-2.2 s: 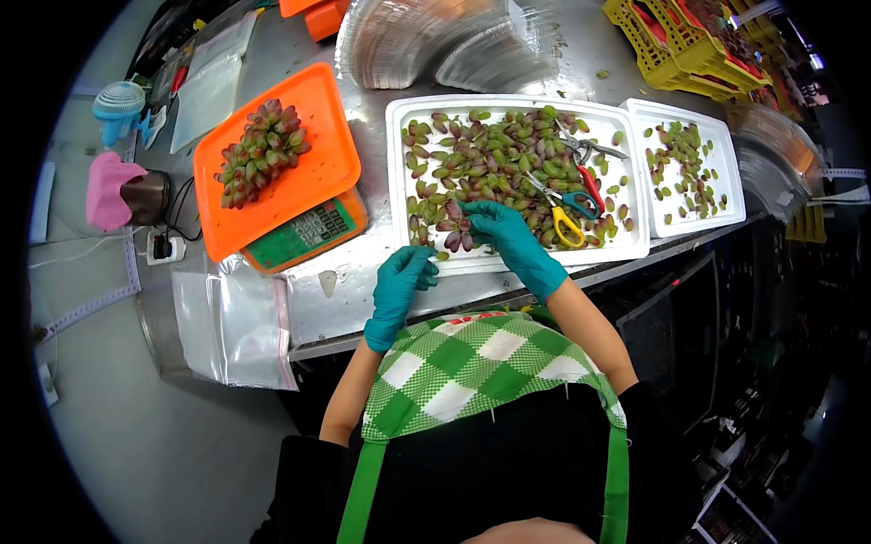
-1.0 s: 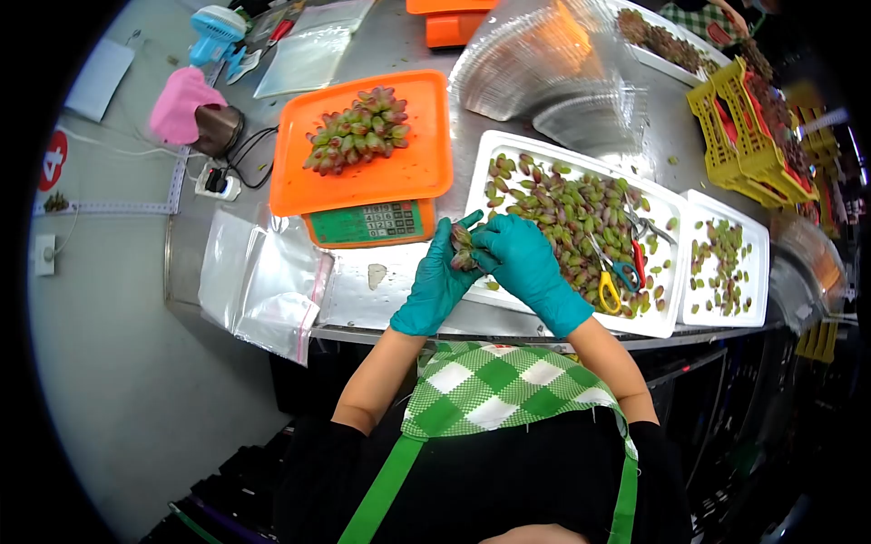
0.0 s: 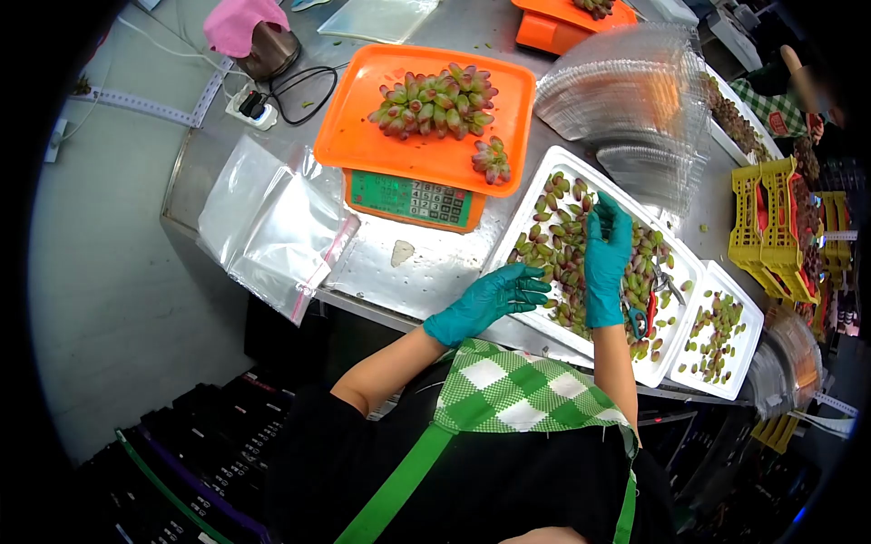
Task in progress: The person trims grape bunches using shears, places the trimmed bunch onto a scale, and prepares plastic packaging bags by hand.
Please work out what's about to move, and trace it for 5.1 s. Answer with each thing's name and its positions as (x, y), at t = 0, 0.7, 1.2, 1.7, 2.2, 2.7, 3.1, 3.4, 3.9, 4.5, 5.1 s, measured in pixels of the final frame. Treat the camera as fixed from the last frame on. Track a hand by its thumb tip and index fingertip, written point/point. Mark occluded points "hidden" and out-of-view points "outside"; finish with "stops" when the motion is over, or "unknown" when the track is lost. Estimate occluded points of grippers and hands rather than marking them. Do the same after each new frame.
small grape cluster: (491, 160) (491, 160) (518, 201) (529, 304) (537, 319) (539, 292) (542, 280) (523, 282) (520, 272) (476, 229) (455, 174)
yellow and teal handled shears: (636, 321) (636, 321) (636, 321) (626, 317) (624, 319) (611, 314) (584, 301) (563, 278) (560, 266) (552, 237) (535, 151)
left hand: (520, 265)/(544, 274) (513, 264)/(536, 272) (488, 227)/(524, 235) (527, 270)/(550, 283) (537, 285)/(557, 300) (550, 285)/(552, 276) (545, 291)/(549, 268) (536, 278)/(535, 262) (517, 244)/(537, 247) (475, 193)/(487, 180) (468, 138)/(474, 130)
right hand: (591, 216)/(602, 198) (496, 193)/(519, 137) (508, 221)/(505, 181) (624, 330)/(649, 307) (624, 334)/(648, 313) (606, 330)/(625, 302) (576, 309)/(589, 278) (555, 288)/(565, 254) (553, 276)/(559, 248) (549, 250)/(556, 214) (540, 162)/(541, 128)

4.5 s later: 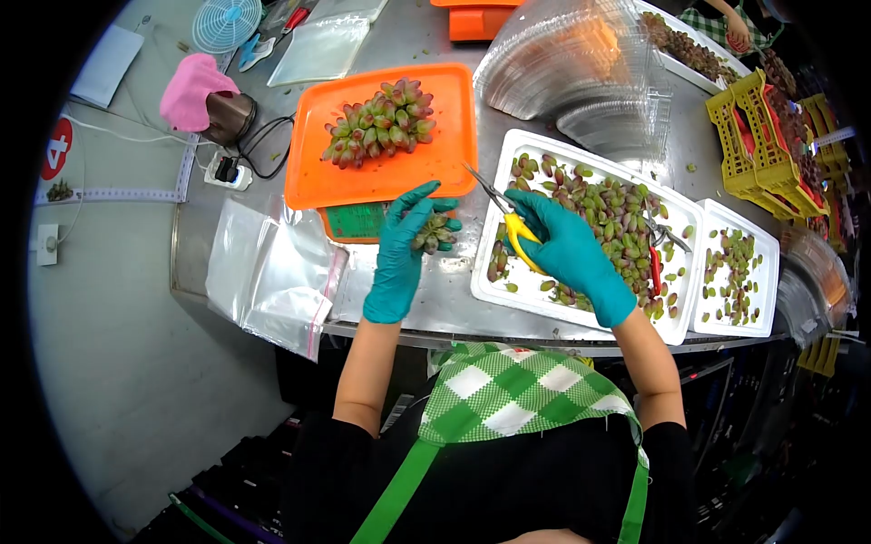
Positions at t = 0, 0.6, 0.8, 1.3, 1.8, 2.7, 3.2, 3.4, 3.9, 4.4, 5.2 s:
small grape cluster: (434, 234) (402, 188) (365, 190) (316, 201) (317, 205) (388, 236) (395, 237) (398, 240) (397, 241) (402, 244) (414, 248)
yellow and teal handled shears: (513, 222) (468, 136) (450, 132) (368, 111) (346, 108) (334, 106) (349, 96) (346, 97) (349, 105) (320, 108) (342, 111)
left hand: (422, 200)/(434, 184) (403, 151)/(411, 140) (362, 155)/(377, 151) (314, 176)/(324, 168) (316, 182)/(326, 176) (392, 216)/(408, 210) (400, 218)/(415, 211) (403, 220)/(419, 214) (402, 222)/(418, 216) (411, 226)/(424, 219) (421, 232)/(434, 226)
right hand: (513, 235)/(513, 197) (480, 152)/(473, 119) (463, 148)/(456, 120) (394, 118)/(397, 103) (380, 105)/(386, 95) (375, 97)/(366, 91) (398, 88)/(366, 74) (390, 85)/(367, 76) (396, 89)/(377, 79) (369, 95)/(359, 88) (385, 109)/(368, 94)

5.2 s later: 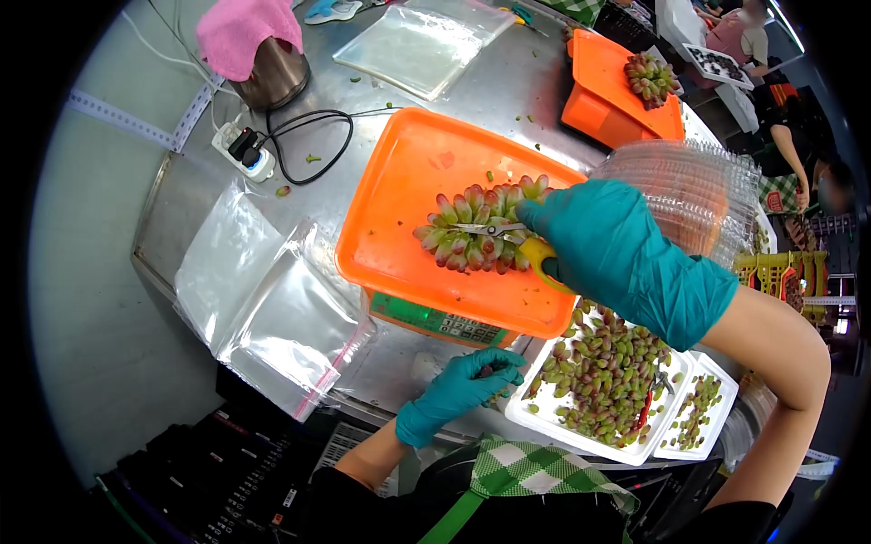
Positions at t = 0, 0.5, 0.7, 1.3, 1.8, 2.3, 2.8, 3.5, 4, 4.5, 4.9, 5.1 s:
small grape cluster: (495, 385) (495, 384) (495, 385) (498, 386) (366, 280) hidden hidden hidden hidden hidden hidden hidden
yellow and teal handled shears: (524, 241) (474, 230) (479, 230) (495, 231) (552, 280) (525, 257) (518, 243) (515, 224) (573, 328) (607, 354) (637, 371) (641, 382)
loose grape: hidden hidden hidden hidden hidden hidden hidden (392, 204) (392, 204) (406, 193) (407, 218) hidden
left hand: (511, 375)/(518, 364) (512, 375)/(520, 364) (511, 375)/(519, 364) (517, 380)/(523, 369) (394, 275)/(389, 260) (412, 234)/(415, 213) (402, 236)/(402, 224) (261, 234)/(254, 206) (437, 289)/(419, 276) (409, 195)/(392, 191) (417, 236)/(400, 229) (525, 391)/(528, 352)
right hand: (559, 253)/(545, 218) (545, 259)/(543, 248) (509, 253)/(504, 241) (528, 248)/(524, 221) (566, 296)/(564, 257) (537, 266)/(557, 252) (522, 256)/(547, 239) (525, 242)/(520, 205) (576, 343)/(578, 305) (602, 368)/(603, 336) (635, 379)/(636, 353) (630, 392)/(636, 364)

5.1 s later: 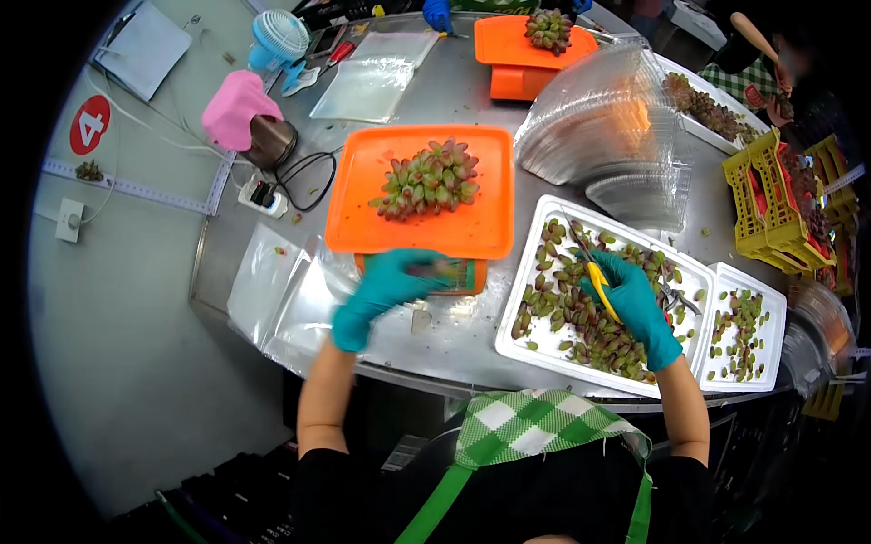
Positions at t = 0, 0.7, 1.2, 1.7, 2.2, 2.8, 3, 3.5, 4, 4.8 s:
yellow and teal handled shears: (595, 272) (599, 314) (553, 340) (545, 329) (547, 332) (547, 332) (544, 334) (572, 332) (587, 333) (587, 333)
clear plastic zip bag: (310, 313) (310, 313) (310, 313) (310, 313) (310, 313) (310, 313) (310, 313) (310, 313) (310, 313) (308, 333)
left hand: (447, 283)/(450, 256) (489, 231)/(492, 207) (388, 326)/(386, 322) (282, 280)/(270, 265) (284, 232)/(283, 223) (309, 186)/(309, 183) (315, 189)/(317, 187) (298, 196)/(292, 188) (552, 320)/(550, 297) (327, 390)/(333, 386)
right hand: (581, 281)/(585, 257) (588, 330)/(592, 303) (545, 350)/(555, 326) (537, 342)/(553, 316) (538, 341)/(553, 317) (538, 341)/(554, 317) (537, 341)/(556, 316) (565, 346)/(586, 324) (540, 365)/(540, 351) (302, 319)/(304, 311)

